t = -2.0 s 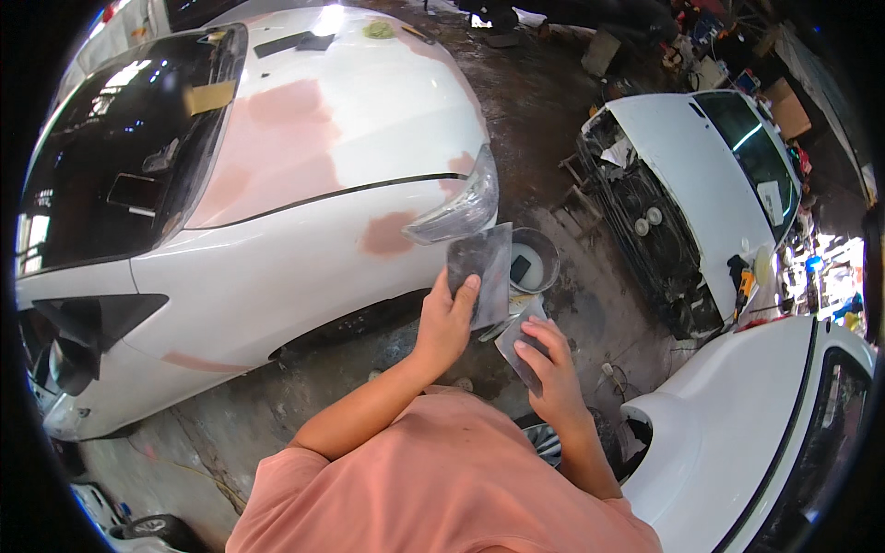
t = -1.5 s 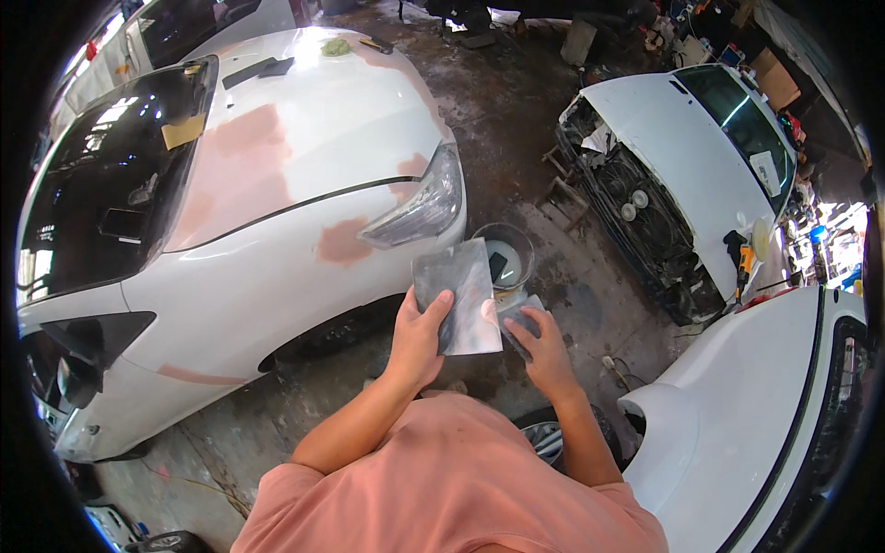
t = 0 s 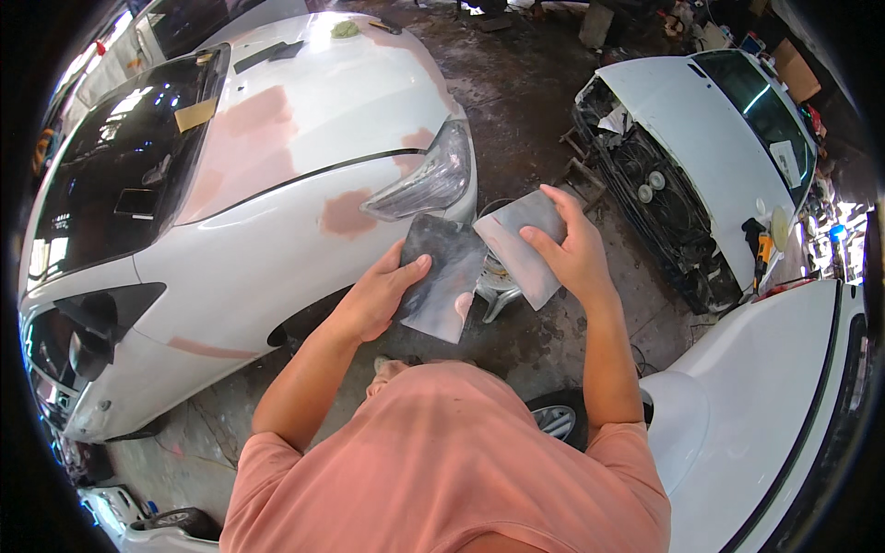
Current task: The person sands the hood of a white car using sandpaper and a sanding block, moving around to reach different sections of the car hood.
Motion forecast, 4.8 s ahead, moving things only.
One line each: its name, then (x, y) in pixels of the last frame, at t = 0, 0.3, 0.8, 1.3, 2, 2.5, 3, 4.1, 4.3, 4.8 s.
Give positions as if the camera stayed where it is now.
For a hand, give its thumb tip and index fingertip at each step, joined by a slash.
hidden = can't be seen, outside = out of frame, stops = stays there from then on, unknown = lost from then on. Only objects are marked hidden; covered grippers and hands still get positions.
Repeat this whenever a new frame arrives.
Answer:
dark metal putty spreader: (441, 276) (427, 284) (422, 264) (375, 233) (284, 265) (283, 259) (370, 265) (660, 238) (658, 191) (621, 130)
light metal putty spreader: (526, 246) (490, 268) (469, 304) (493, 296) (383, 313) (364, 332) (455, 285) (658, 309) (655, 306) (658, 203)
left hand: (429, 254)/(432, 238) (424, 253)/(428, 245) (418, 243)/(427, 235) (350, 230)/(357, 215) (279, 233)/(286, 233) (261, 229)/(282, 232) (348, 256)/(354, 249) (659, 227)/(656, 225) (652, 180)/(650, 181) (622, 134)/(616, 128)
right hand: (526, 231)/(545, 189) (493, 257)/(505, 211) (471, 301)/(474, 251) (493, 287)/(480, 282) (380, 296)/(384, 273) (361, 311)/(370, 285) (468, 279)/(483, 246) (650, 333)/(659, 302) (655, 322)/(658, 310) (649, 329)/(651, 332)

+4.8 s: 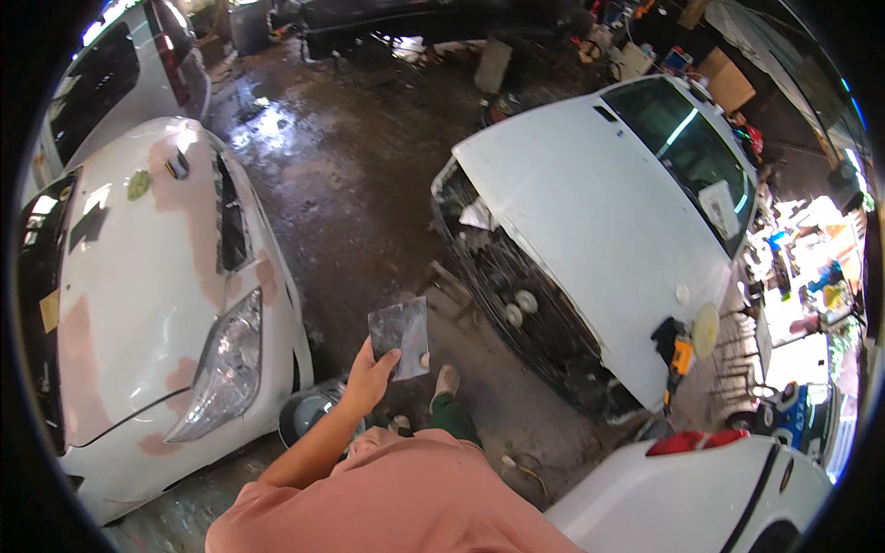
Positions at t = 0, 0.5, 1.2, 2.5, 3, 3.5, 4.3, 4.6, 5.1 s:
dark metal putty spreader: (400, 339) (379, 199) (343, 68) (328, 44) (365, 35) (402, 39) (350, 30) (339, 39) (333, 29)
light metal putty spreader: (498, 380) (507, 253) (380, 56) (420, 138) (407, 97) (395, 28) (314, 73) (302, 51) (323, 37)
left hand: (397, 351)/(395, 332) (376, 206)/(372, 201) (337, 65)/(320, 69) (325, 41)/(322, 46) (363, 31)/(362, 37) (403, 35)/(404, 41) (354, 24)/(358, 33) (342, 33)/(349, 40) (335, 25)/(335, 33)
right hand: (507, 489)/(513, 487) (517, 261)/(518, 255) (384, 48)/(386, 46) (425, 133)/(425, 136) (411, 95)/(414, 98) (387, 32)/(398, 25) (302, 75)/(309, 73) (300, 47)/(298, 57) (324, 33)/(324, 41)

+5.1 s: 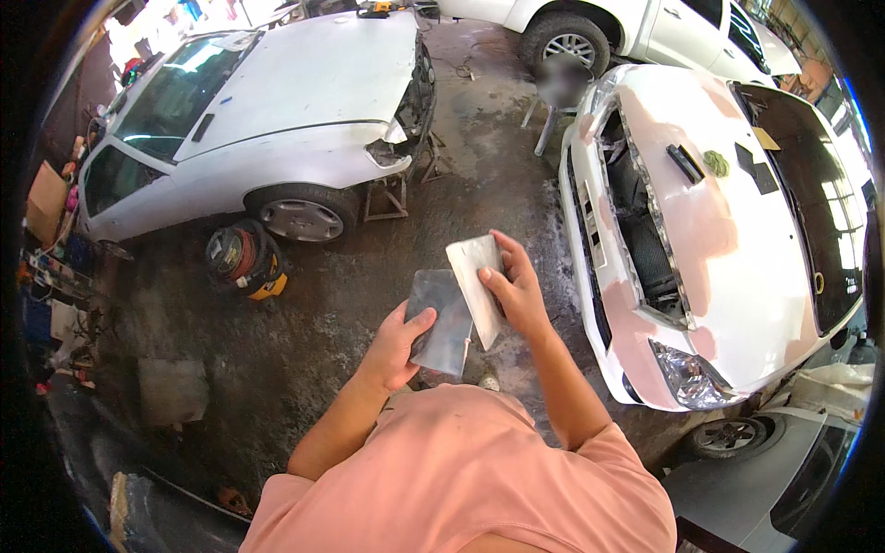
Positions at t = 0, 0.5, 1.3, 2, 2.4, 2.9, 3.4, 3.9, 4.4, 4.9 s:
dark metal putty spreader: (438, 321) (409, 311) (376, 283) (328, 282) (326, 290) (358, 275) (443, 351) (459, 257) (537, 306) (383, 365)
light metal putty spreader: (480, 288) (500, 290) (470, 345) (409, 362) (405, 374) (428, 348) (448, 282) (391, 256) (385, 316) (408, 298)
left hand: (433, 308)/(440, 298) (394, 301)/(399, 280) (355, 282)/(371, 266) (329, 254)/(347, 267) (302, 251)/(332, 267) (307, 263)/(329, 272) (416, 337)/(419, 314) (406, 293)/(407, 273) (396, 336)/(395, 312) (415, 318)/(421, 295)
right hand: (480, 272)/(491, 235) (503, 286)/(526, 236) (473, 342)/(499, 290) (417, 349)/(427, 319) (411, 359)/(419, 324) (442, 334)/(452, 295) (478, 300)/(476, 289) (433, 332)/(429, 317) (564, 313)/(550, 301) (415, 377)/(392, 347)

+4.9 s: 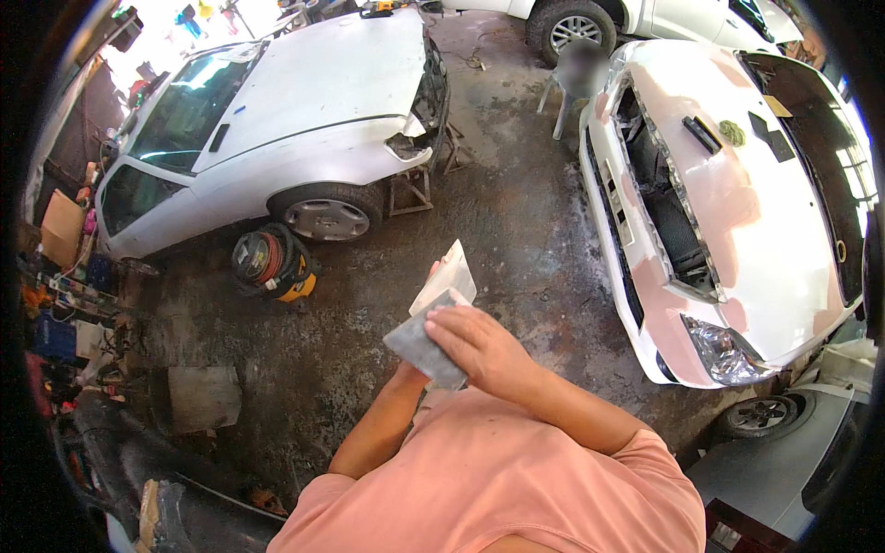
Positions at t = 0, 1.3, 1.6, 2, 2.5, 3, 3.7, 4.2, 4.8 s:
dark metal putty spreader: (426, 343) (466, 286) (463, 293) (459, 297) (510, 330) (511, 312) (484, 305) (492, 316) (544, 276)
light metal putty spreader: (447, 278) (442, 305) (438, 310) (438, 304) (433, 315) (428, 316) (437, 300) (442, 292) (451, 317)
left hand: (454, 297)/(459, 274) (461, 324)/(447, 274) (455, 333)/(442, 279) (457, 333)/(453, 290) (399, 303)/(428, 297) (402, 308)/(425, 298) (420, 326)/(445, 293) (436, 327)/(442, 282) (442, 324)/(449, 308)
right hand: (458, 354)/(435, 324) (467, 328)/(453, 296) (467, 322)/(457, 292) (466, 305)/(467, 284) (505, 340)/(505, 314) (517, 328)/(509, 298) (517, 325)/(497, 303) (494, 328)/(496, 305) (541, 283)/(546, 271)

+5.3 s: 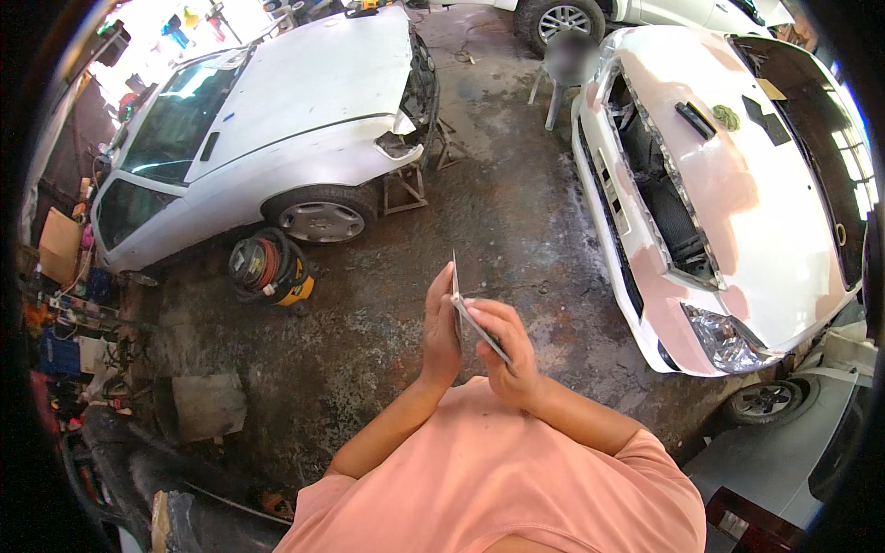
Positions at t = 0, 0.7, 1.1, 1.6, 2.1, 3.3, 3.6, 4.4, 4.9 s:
dark metal putty spreader: (481, 329) (459, 297) (480, 269) (521, 300) (473, 300) (523, 325) (485, 325) (523, 264) (574, 338)
light metal putty spreader: (455, 286) (444, 305) (449, 321) (444, 333) (438, 298) (436, 289) (437, 306) (395, 386) (391, 416)
left hand: (457, 303)/(446, 269) (461, 328)/(462, 302) (450, 335)/(454, 307) (424, 324)/(441, 312) (429, 333)/(441, 293) (431, 313)/(433, 293) (432, 326)/(441, 308) (400, 414)/(392, 395) (401, 427)/(380, 418)
right hand: (480, 342)/(474, 309) (473, 328)/(459, 293) (487, 286)/(484, 267) (514, 317)/(511, 293) (499, 322)/(488, 300) (531, 312)/(532, 296) (518, 337)/(504, 323) (536, 257)/(518, 249) (570, 331)/(577, 330)

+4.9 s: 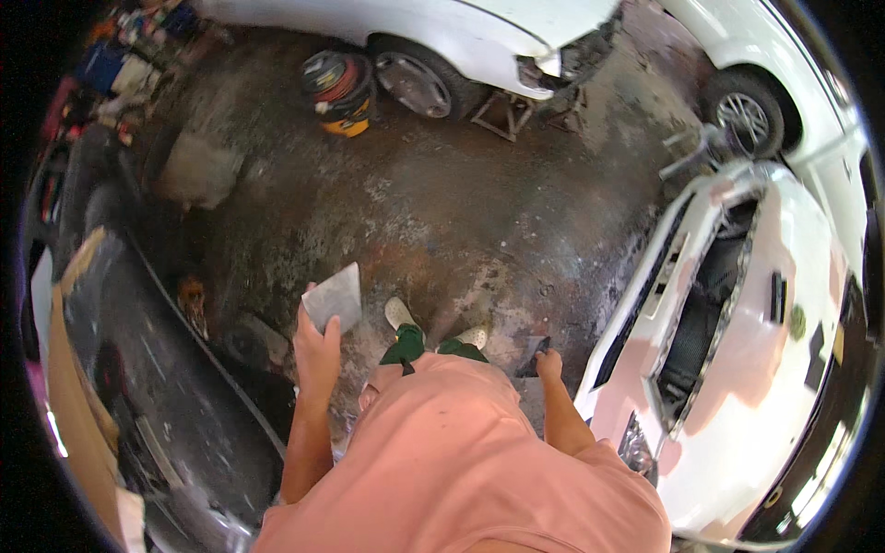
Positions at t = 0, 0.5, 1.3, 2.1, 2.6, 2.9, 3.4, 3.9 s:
dark metal putty spreader: (534, 355) (553, 329) (607, 245) (420, 268) (400, 245) (413, 221) (409, 216) (400, 231)
light metal putty spreader: (333, 300) (570, 265) (573, 194) (393, 270) (368, 249) (369, 212) (379, 226) (368, 256)
left hand: (334, 317)/(322, 294) (551, 301)/(555, 283) (580, 240)/(583, 255) (392, 247)/(419, 282) (378, 220)/(404, 262) (388, 209)/(433, 250) (380, 209)/(428, 249) (368, 216)/(422, 256)
right hand: (537, 348)/(542, 351) (583, 293)/(578, 285) (556, 223)/(593, 197) (381, 245)/(402, 252) (356, 225)/(368, 232) (360, 196)/(373, 193) (367, 206)/(380, 210) (358, 218)/(370, 225)

